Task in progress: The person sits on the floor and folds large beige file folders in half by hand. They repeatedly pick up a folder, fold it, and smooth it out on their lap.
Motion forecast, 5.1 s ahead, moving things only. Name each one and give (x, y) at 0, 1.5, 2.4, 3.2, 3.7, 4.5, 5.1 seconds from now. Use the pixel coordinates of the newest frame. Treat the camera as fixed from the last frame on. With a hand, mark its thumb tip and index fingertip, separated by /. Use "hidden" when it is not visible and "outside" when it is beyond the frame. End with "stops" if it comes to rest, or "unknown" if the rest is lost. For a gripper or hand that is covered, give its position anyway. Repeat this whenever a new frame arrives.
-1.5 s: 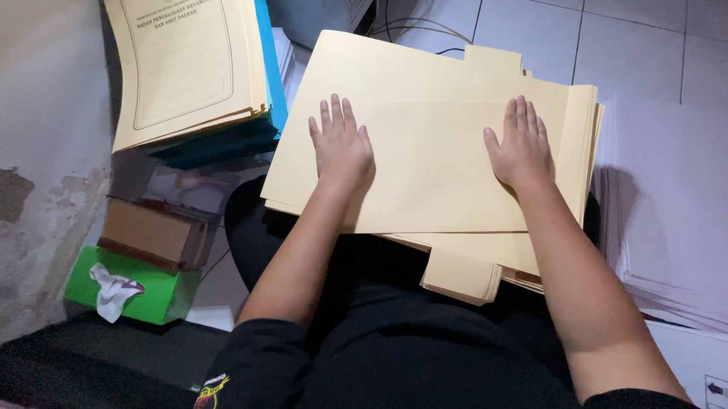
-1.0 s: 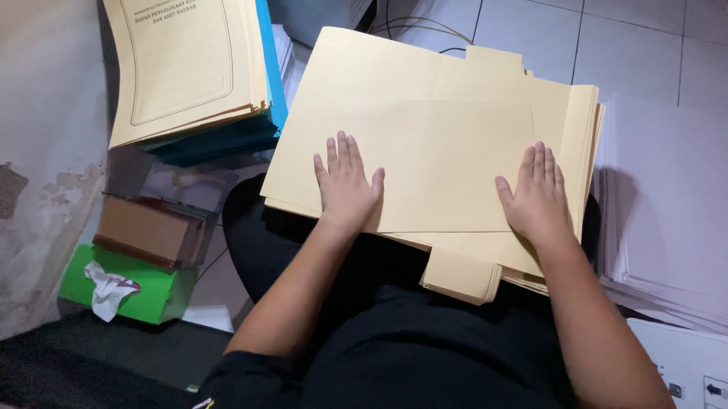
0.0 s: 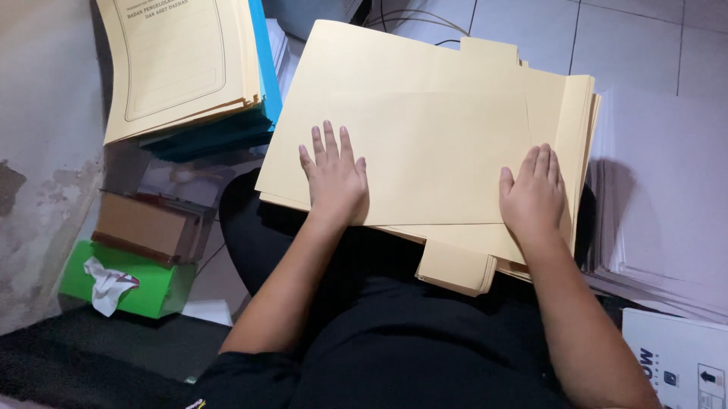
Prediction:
beige file folder: (430, 159) (527, 114) (277, 52) (149, 20) (194, 55) stops
beige file folder: (415, 70) (415, 70) (415, 70) (415, 70) (426, 141) (427, 141) (423, 134)
left hand: (362, 160)/(342, 131) (378, 193)/(399, 168) (290, 137)/(302, 133) (188, 101)/(213, 119) (415, 258)/(434, 200) (435, 231)/(438, 203) (414, 212)/(433, 208)
right hand: (505, 172)/(535, 152) (648, 130)/(632, 95) (433, 134)/(422, 129) (422, 150)/(420, 149) (441, 238)/(443, 204) (432, 223)/(440, 189) (431, 208)/(446, 174)

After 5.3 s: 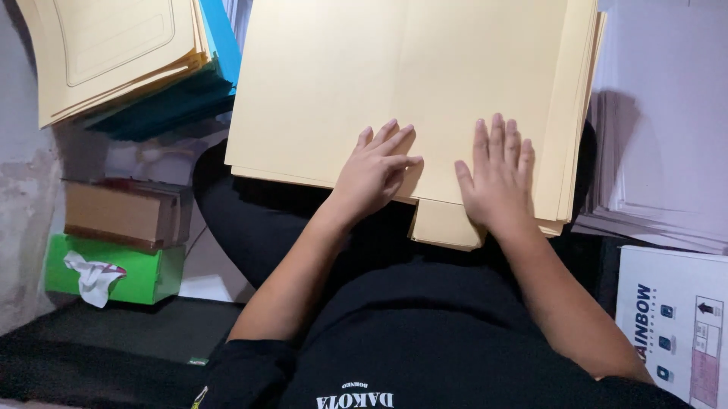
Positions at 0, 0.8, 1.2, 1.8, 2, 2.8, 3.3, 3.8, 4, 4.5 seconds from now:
beige file folder: (400, 85) (401, 86) (385, 84) (385, 58) (337, 28) (304, 65) (298, 66) (285, 66) (285, 54) (286, 57)
left hand: (402, 171)/(418, 164) (431, 203)/(434, 171) (425, 190)/(437, 171) (434, 159)/(444, 163) (434, 156)/(445, 141) (411, 181)/(427, 151) (416, 196)/(445, 163) stops
right hand: (455, 165)/(477, 125) (446, 186)/(457, 143) (453, 205)/(454, 153) (493, 183)/(460, 151) (458, 171)/(434, 144) (484, 179)/(478, 146) (448, 150)/(456, 110) (446, 148)/(458, 107) (448, 90)/(464, 56) (454, 51)/(469, 11)

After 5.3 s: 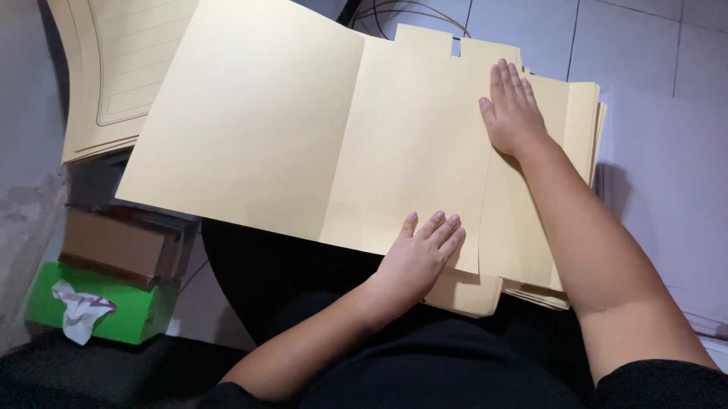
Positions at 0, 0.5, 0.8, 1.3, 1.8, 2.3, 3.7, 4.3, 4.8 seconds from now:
beige file folder: (336, 139) (342, 144) (448, 217) (449, 156) (447, 168) (445, 162) (459, 156) (445, 166) (449, 167)
left hand: (434, 260)/(462, 230) (422, 247)/(467, 234) (426, 344)/(494, 359) (351, 123)/(338, 96) (426, 194)/(411, 158) (404, 143)/(384, 108) (429, 138)/(417, 104) (372, 142)/(348, 113) (381, 150)/(356, 121)
right hand: (484, 98)/(495, 66) (510, 201)/(512, 167) (587, 216)/(576, 196) (542, 171)/(581, 141) (465, 197)/(483, 163) (465, 141)/(493, 113) (451, 135)/(473, 103) (511, 147)/(534, 120) (508, 149)/(536, 124)

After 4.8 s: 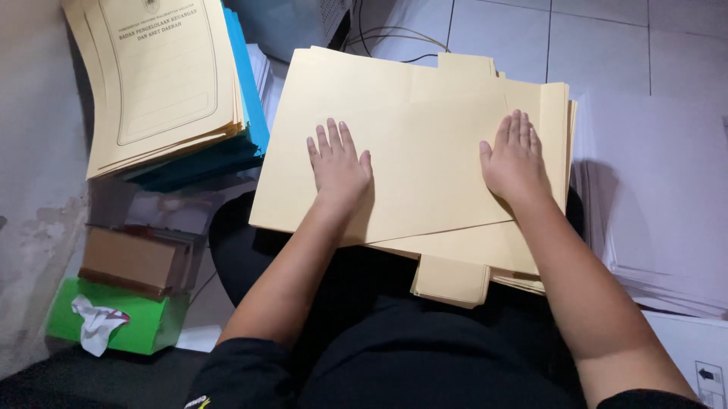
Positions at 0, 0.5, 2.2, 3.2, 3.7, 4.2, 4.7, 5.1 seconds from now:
beige file folder: (430, 165) (421, 165) (550, 114) (197, 69) (147, 57) (170, 85) stops
beige file folder: (370, 85) (370, 85) (370, 85) (370, 85) (370, 85) (410, 156) (414, 157) (418, 154)
left hand: (365, 152)/(342, 128) (369, 106)/(361, 85) (369, 238)/(382, 220) (219, 160)/(223, 156) (155, 121)/(151, 129) (413, 257)/(415, 219) (416, 283)/(425, 223) (425, 271)/(426, 225)
right hand: (483, 144)/(508, 121) (439, 110)/(452, 87) (542, 195)/(550, 163) (376, 135)/(362, 129) (380, 171)/(378, 159) (418, 221)/(418, 212) (451, 303)/(449, 260) (455, 298)/(452, 262)

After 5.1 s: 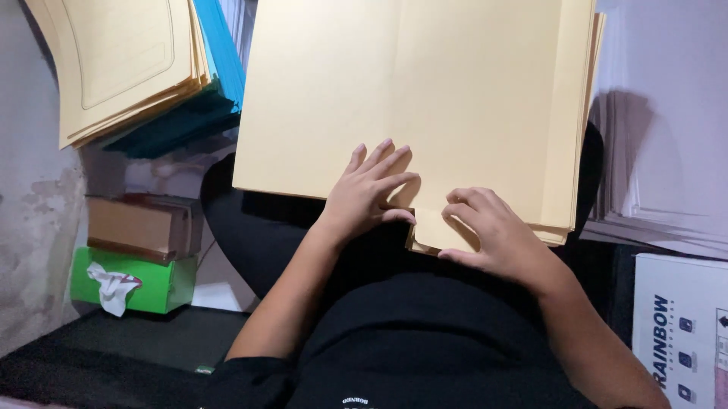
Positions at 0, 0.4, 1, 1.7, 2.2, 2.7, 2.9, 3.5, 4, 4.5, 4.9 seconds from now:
beige file folder: (404, 97) (400, 98) (395, 99) (397, 100) (398, 96) (396, 102) (389, 87) (288, 96) stops
left hand: (414, 226)/(415, 177) (415, 198)/(415, 168) (411, 196)/(423, 177) (399, 188)/(421, 172) (435, 216)/(428, 175) (429, 202)/(446, 189) (437, 166)/(448, 165) (355, 201)/(366, 170) (404, 213)/(425, 175) (404, 222)/(429, 186) (401, 221)/(429, 187)
right hand: (444, 253)/(442, 216) (461, 190)/(467, 170) (454, 187)/(467, 149) (439, 178)/(454, 139) (453, 175)/(473, 136) (471, 212)/(459, 180) (506, 185)/(474, 163) (450, 176)/(470, 147) (430, 180)/(431, 145) (433, 118)/(449, 84) (432, 102)/(449, 68)

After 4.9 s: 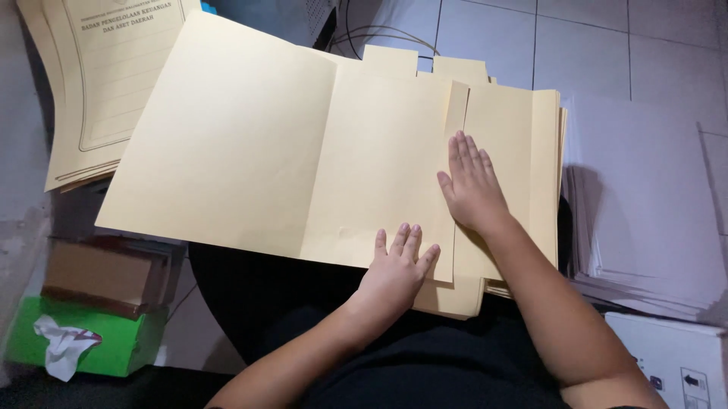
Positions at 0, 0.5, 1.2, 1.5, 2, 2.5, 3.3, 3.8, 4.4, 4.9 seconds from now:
beige file folder: (313, 159) (314, 155) (510, 236) (424, 159) (416, 168) (415, 168) (417, 166) (420, 174) (417, 170) (415, 168)
left hand: (408, 280)/(436, 248) (406, 273)/(435, 242) (386, 315)/(412, 291) (304, 135)/(307, 118) (392, 189)/(382, 157) (363, 147)/(345, 117) (359, 142)/(331, 117) (360, 143)/(338, 118) (360, 175)/(338, 145) (359, 179)/(318, 154)
right hand: (439, 171)/(453, 142) (448, 147)/(461, 115) (576, 207)/(579, 181) (515, 176)/(551, 142) (416, 200)/(425, 165) (422, 126)/(449, 99) (474, 165)/(499, 137) (367, 152)/(369, 116) (464, 146)/(490, 119) (466, 144)/(490, 120)

